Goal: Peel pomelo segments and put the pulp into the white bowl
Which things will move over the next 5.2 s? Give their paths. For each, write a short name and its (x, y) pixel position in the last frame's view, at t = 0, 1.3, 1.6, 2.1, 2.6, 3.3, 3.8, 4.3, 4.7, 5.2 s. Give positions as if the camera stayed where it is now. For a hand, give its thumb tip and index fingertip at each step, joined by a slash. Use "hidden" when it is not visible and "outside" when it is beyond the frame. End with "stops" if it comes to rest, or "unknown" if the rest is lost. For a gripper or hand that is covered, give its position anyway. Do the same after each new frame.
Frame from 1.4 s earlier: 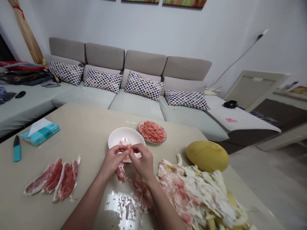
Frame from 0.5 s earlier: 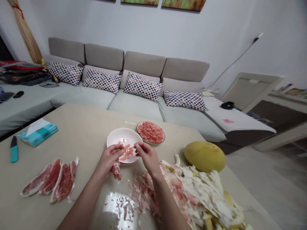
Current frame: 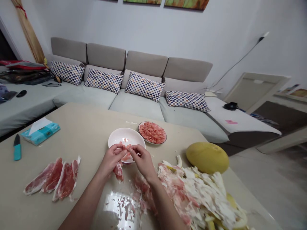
pink pomelo segment: (119, 169) (119, 169) (119, 169) (123, 172) (121, 169) (118, 167) (110, 182) (116, 183) (119, 180) (118, 183)
left hand: (129, 149)/(125, 149) (129, 149)/(125, 148) (128, 149)/(125, 148) (130, 153)/(129, 152) (126, 148)/(128, 143) (119, 143)/(121, 144) (108, 164)/(112, 165) (113, 165)/(117, 171) (117, 168)/(119, 173) (121, 166)/(125, 178)
right hand: (130, 148)/(128, 150) (165, 155)/(162, 155) (162, 155)/(161, 156) (131, 149)/(130, 151) (135, 146)/(133, 151) (150, 154)/(152, 163) (160, 191)/(156, 190) (118, 197)/(121, 176) (118, 180)/(120, 172) (125, 168)/(125, 176)

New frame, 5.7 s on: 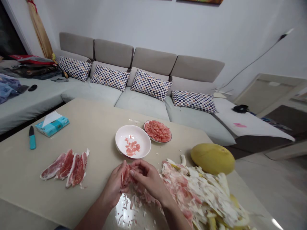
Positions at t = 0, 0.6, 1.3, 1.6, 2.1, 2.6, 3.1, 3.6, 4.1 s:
pink pomelo segment: (126, 177) (125, 179) (123, 175) (121, 174) (120, 170) (120, 169) (125, 174) (132, 177) (141, 181)
left hand: (129, 160)/(130, 170) (132, 164)/(134, 176) (131, 168)/(127, 169) (124, 159)/(124, 163) (119, 154)/(125, 159) (119, 155)/(123, 157) (126, 159)/(129, 162) (131, 163)/(136, 165) (142, 174)/(143, 170)
right hand: (130, 170)/(130, 168) (139, 166)/(138, 172) (137, 162)/(135, 169) (137, 159)/(134, 165) (134, 150)/(130, 155) (135, 149)/(133, 145) (129, 174)/(127, 174) (135, 175)/(135, 180) (148, 177)/(149, 180)

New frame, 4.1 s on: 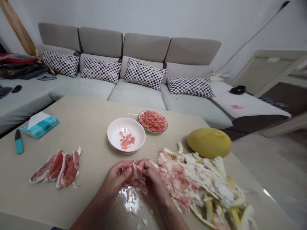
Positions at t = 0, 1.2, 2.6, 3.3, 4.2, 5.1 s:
pink pomelo segment: (133, 174) (129, 175) (129, 169) (117, 175) (124, 176) (126, 178)
left hand: (133, 168)/(135, 163) (132, 168)/(136, 167) (130, 167)/(128, 164) (121, 159)/(119, 160) (129, 164)/(128, 165) (130, 164)/(129, 163)
right hand: (140, 170)/(141, 173) (133, 168)/(135, 183) (141, 164)/(140, 174) (132, 168)/(139, 183) (130, 171)/(129, 176) (133, 172)/(130, 174)

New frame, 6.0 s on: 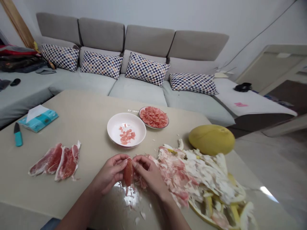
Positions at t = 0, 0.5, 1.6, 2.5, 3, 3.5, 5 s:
pink pomelo segment: (128, 172) (128, 175) (127, 169) (124, 161) (124, 161) (123, 165) (124, 164)
left hand: (129, 160)/(130, 159) (130, 161)/(132, 162) (133, 163)/(133, 160) (125, 154)/(123, 147) (131, 164)/(126, 153) (129, 167)/(128, 155) (127, 162)/(128, 153)
right hand: (132, 161)/(133, 165) (131, 161)/(133, 167) (132, 161)/(132, 166) (125, 165)/(127, 160) (134, 160)/(133, 164) (137, 159)/(137, 163) (137, 156)/(134, 158)

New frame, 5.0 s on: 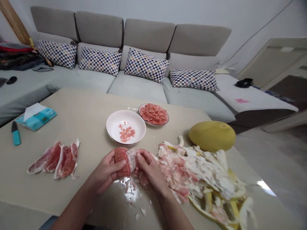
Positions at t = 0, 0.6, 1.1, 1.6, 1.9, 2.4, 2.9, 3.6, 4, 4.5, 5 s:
pink pomelo segment: (123, 162) (123, 159) (126, 163) (122, 154) (121, 154) (118, 156) (124, 158) (121, 160) (120, 160) stops
left hand: (126, 160)/(127, 151) (130, 164)/(125, 145) (131, 172)/(130, 150) (122, 152)/(125, 145) (124, 153)/(126, 147) (125, 157)/(123, 151) (128, 162)/(125, 152) (129, 163)/(127, 155) (128, 163)/(127, 157) (128, 161)/(127, 157) (126, 160)/(125, 153)
right hand: (137, 153)/(133, 156) (133, 157)/(136, 161) (136, 162)/(138, 163) (139, 158)/(139, 149) (130, 165)/(127, 156) (130, 165)/(125, 158) (135, 156)/(134, 157) (132, 157)/(131, 162) (127, 164)/(127, 158) (132, 157)/(133, 160) (136, 155)/(132, 155)

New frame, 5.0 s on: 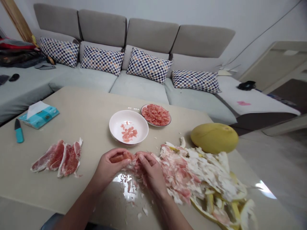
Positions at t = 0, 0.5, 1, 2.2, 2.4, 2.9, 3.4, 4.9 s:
pink pomelo segment: (123, 158) (123, 160) (123, 161) (118, 156) (117, 154) (120, 157) (120, 161) (119, 158)
left hand: (130, 160)/(128, 153) (131, 160)/(129, 155) (131, 161)/(129, 155) (126, 155)/(124, 150) (124, 154)/(123, 148) (127, 157)/(125, 151) (127, 158)/(126, 155) (128, 158)/(127, 151)
right hand: (140, 155)/(136, 155) (140, 156)/(138, 157) (137, 161)/(135, 158) (141, 143)/(139, 141) (138, 133)/(139, 124) (133, 161)/(130, 157) (138, 168)/(136, 170) (135, 160)/(130, 162)

